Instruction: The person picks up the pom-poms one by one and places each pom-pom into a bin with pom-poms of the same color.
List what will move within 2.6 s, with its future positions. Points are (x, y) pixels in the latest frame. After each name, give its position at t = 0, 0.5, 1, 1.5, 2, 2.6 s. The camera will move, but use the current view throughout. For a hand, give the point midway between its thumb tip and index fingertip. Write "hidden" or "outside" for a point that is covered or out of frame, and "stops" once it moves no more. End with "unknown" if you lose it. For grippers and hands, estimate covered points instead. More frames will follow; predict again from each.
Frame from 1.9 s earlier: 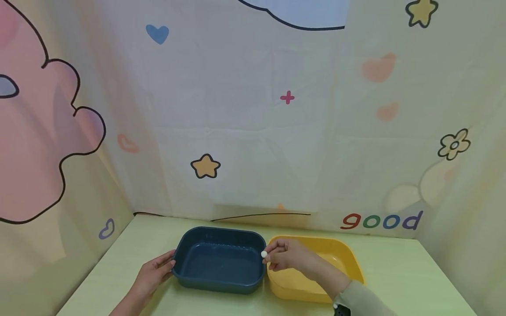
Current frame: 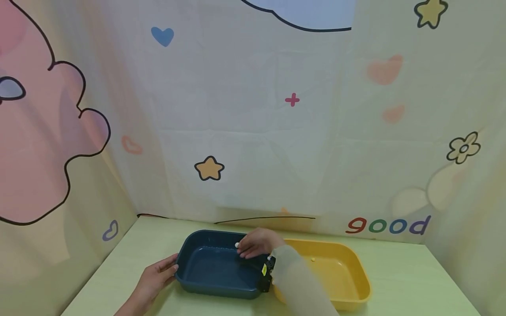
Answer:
white pom-pom: (237, 245) (235, 251) (235, 258) (223, 257) stops
right hand: (242, 242) (238, 248) (238, 254) (239, 251) (237, 243) (237, 240)

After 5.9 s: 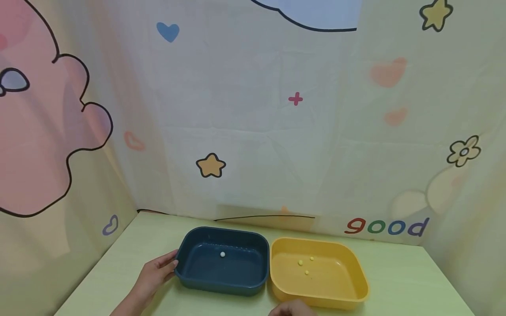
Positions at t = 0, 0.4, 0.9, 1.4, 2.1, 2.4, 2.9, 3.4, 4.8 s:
small white pom-pom: hidden (269, 305) (265, 283) (262, 253) (253, 232) (247, 227) (241, 236) (236, 249) hidden
right hand: (272, 311) (270, 297) (264, 276) (261, 249) (255, 228) (251, 224) (245, 232) (239, 245) (240, 246)

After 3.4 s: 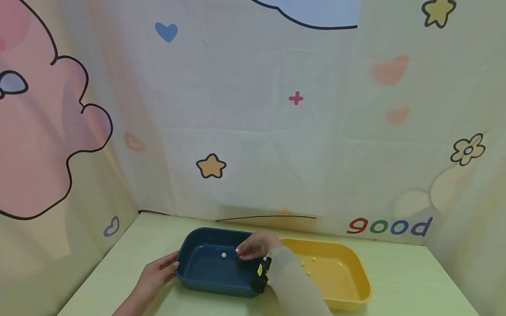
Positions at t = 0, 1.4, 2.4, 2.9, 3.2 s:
right hand: (241, 246) (241, 247) (246, 243) (253, 251) (257, 262)

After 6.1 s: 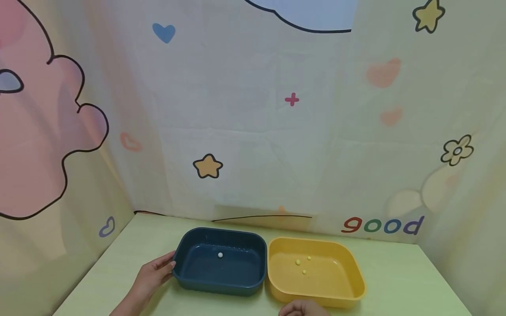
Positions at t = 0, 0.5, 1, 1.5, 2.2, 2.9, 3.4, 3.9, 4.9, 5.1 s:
yellow pom-pom: hidden (306, 296) (321, 268) (323, 256) (321, 246) (319, 257) (316, 263) (312, 269) stops

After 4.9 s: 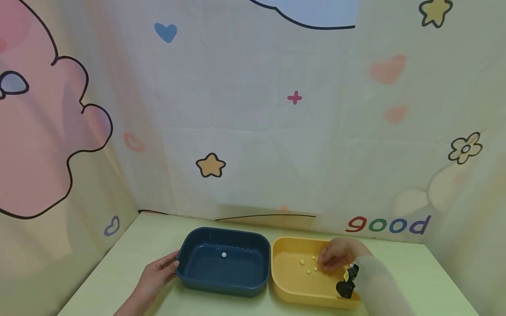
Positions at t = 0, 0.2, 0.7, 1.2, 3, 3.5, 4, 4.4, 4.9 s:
right hand: (317, 254) (318, 251) (316, 245) (307, 263) outside unknown

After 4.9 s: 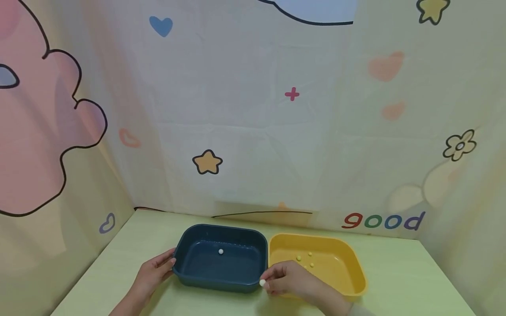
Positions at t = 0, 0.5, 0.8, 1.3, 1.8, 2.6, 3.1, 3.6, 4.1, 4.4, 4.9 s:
white pom-pom: (263, 283) (253, 255) (249, 244) (242, 237) (238, 237) (233, 238) (233, 242) (229, 246) (230, 250) (232, 253) (228, 258)
right hand: (263, 275) (254, 250) (252, 240) (246, 234) (243, 233) (237, 234) (237, 238) (233, 241) (235, 245) (236, 248) (236, 249)

